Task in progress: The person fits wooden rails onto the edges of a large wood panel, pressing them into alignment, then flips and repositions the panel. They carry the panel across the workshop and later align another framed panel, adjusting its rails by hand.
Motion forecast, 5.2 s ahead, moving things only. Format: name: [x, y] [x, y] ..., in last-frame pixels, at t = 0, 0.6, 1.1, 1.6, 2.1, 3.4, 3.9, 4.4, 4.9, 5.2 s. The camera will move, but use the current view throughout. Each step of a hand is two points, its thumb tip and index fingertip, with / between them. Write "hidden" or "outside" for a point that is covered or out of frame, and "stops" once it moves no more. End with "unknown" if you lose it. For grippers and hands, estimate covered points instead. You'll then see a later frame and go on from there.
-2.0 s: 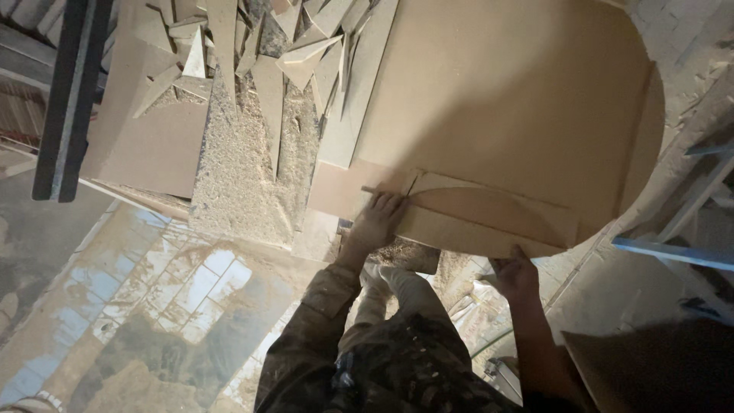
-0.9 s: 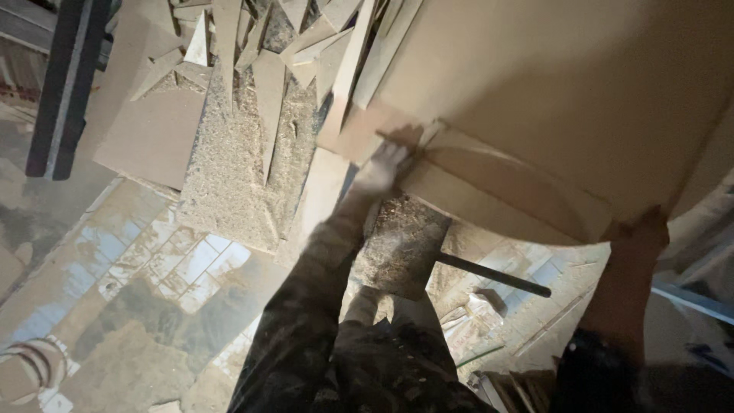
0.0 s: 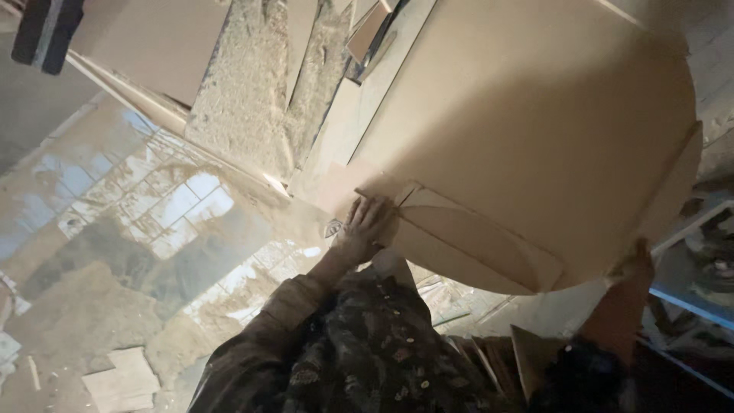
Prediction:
large round wooden panel with edge rails: [528, 132] [499, 131] [488, 137] [498, 138] [488, 129] [500, 119] [504, 118] [521, 118] [567, 71] [573, 56]
left hand: [383, 245]/[386, 209] [367, 194]/[354, 192] [392, 230]/[388, 224] [389, 229]/[388, 231] [385, 225]/[385, 227] [378, 200]/[375, 210] [377, 187]/[373, 202] [379, 163]/[376, 184] [402, 90]/[401, 112] [416, 63]/[411, 82]
right hand: [655, 236]/[628, 229] [619, 230]/[597, 230] [587, 241]/[586, 235] [605, 253]/[619, 243] [619, 238]/[608, 238] [603, 253]/[589, 247] [580, 253]/[586, 243] [584, 256]/[597, 238] [628, 207]/[622, 215] [604, 205]/[635, 188]

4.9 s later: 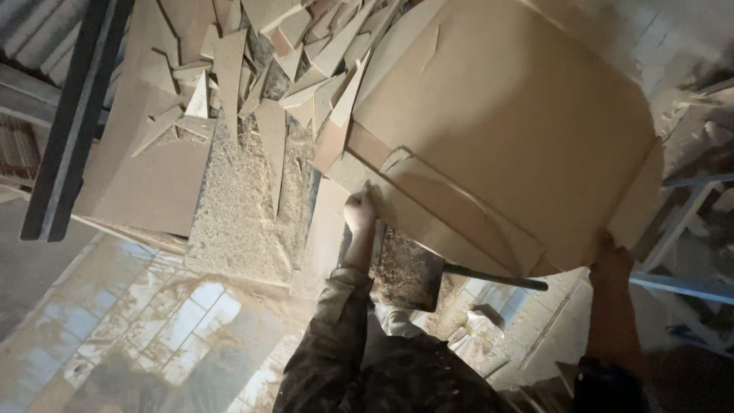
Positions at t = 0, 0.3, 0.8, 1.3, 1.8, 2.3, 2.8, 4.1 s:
large round wooden panel with edge rails: [505, 126] [504, 115] [495, 175] [486, 191] [476, 187] [478, 189] [476, 182] [470, 168]
left hand: [369, 176]/[374, 194] [374, 152]/[375, 167] [362, 233]/[360, 248] [382, 289]/[380, 297] [390, 282]/[389, 295] [397, 292]/[398, 304] [392, 276]/[388, 286] [382, 246]/[377, 262]
right hand: [607, 225]/[607, 231] [584, 228]/[606, 206] [593, 284]/[594, 282] [593, 284]/[595, 277] [603, 273]/[606, 268] [620, 270]/[615, 266] [609, 272]/[605, 272] [586, 266]/[584, 255]

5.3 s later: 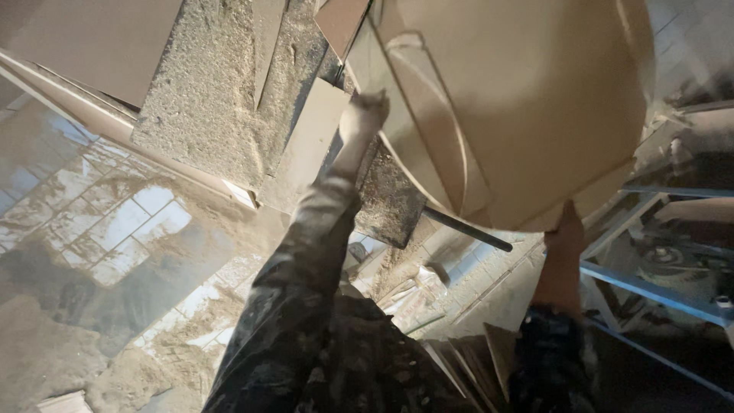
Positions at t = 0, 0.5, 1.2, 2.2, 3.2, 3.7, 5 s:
large round wooden panel with edge rails: [516, 71] [480, 124] [470, 157] [456, 180] [448, 186] [449, 179] [467, 159]
left hand: [388, 95]/[376, 106] [349, 172]/[340, 186] [341, 180]/[332, 194] [319, 206]/[315, 212] [318, 207]/[314, 210] [331, 225]/[333, 232] [365, 211]/[355, 221]
right hand: [559, 195]/[558, 188] [543, 251]/[539, 246] [527, 255]/[529, 250] [493, 275]/[496, 268] [487, 271]/[487, 265] [493, 276]/[491, 270] [530, 260]/[524, 247]

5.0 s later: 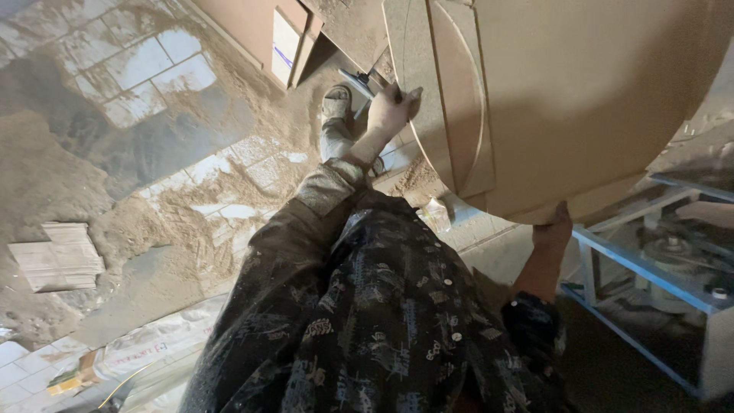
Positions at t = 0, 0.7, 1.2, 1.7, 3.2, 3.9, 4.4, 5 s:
large round wooden panel with edge rails: [556, 57] [570, 69] [562, 87] [566, 96] [584, 86] [551, 123] [532, 141] [529, 132]
left hand: [424, 87]/[407, 100] [435, 61]/[413, 80] [427, 53]/[413, 69] unknown
right hand: [569, 193]/[565, 182] [572, 193]/[566, 180] [566, 197]/[559, 186] [559, 203]/[553, 192] [549, 215]/[543, 204] [536, 232]/[532, 219] [551, 255]/[542, 239] [538, 249]/[532, 234]

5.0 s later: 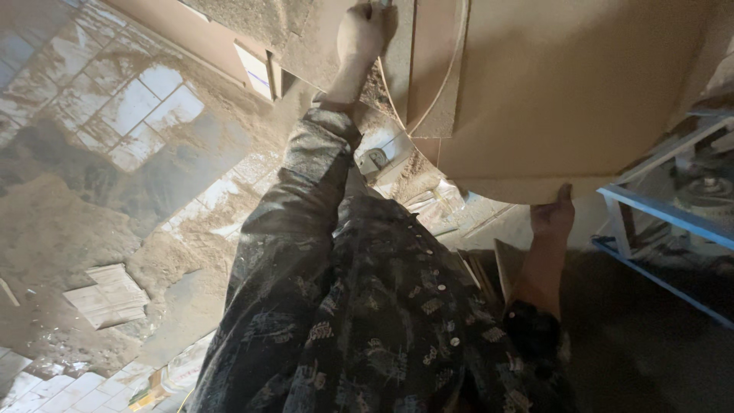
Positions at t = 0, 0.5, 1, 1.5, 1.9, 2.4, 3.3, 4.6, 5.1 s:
large round wooden panel with edge rails: [545, 48] [567, 33] [585, 16] [562, 37] [560, 33] [555, 44] [557, 32] outside outside
left hand: outside/[383, 13] outside/[405, 13] outside outside/[394, 19] [401, 3]/[391, 29] outside outside outside outside
right hand: [573, 177]/[564, 164] [580, 170]/[571, 160] [591, 156]/[583, 143] [555, 181]/[546, 174] [548, 179]/[538, 171] [535, 181]/[525, 174] [517, 184]/[504, 180] [491, 206]/[488, 201] [532, 209]/[535, 201]

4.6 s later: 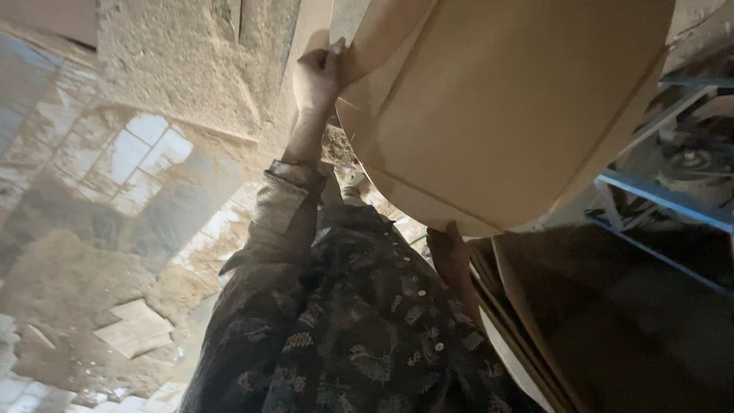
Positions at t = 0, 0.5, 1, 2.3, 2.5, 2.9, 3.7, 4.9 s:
large round wooden panel with edge rails: [499, 78] [501, 87] [492, 249] [161, 388] outside outside outside outside
left hand: [341, 42]/[335, 66] [393, 82]/[387, 75] [425, 201]/[442, 199] [234, 401]/[232, 388] outside/[220, 411] outside outside outside
right hand: [435, 231]/[433, 226] [461, 234]/[465, 225] [437, 307]/[428, 297] [129, 377]/[130, 376] outside/[118, 412] outside outside outside

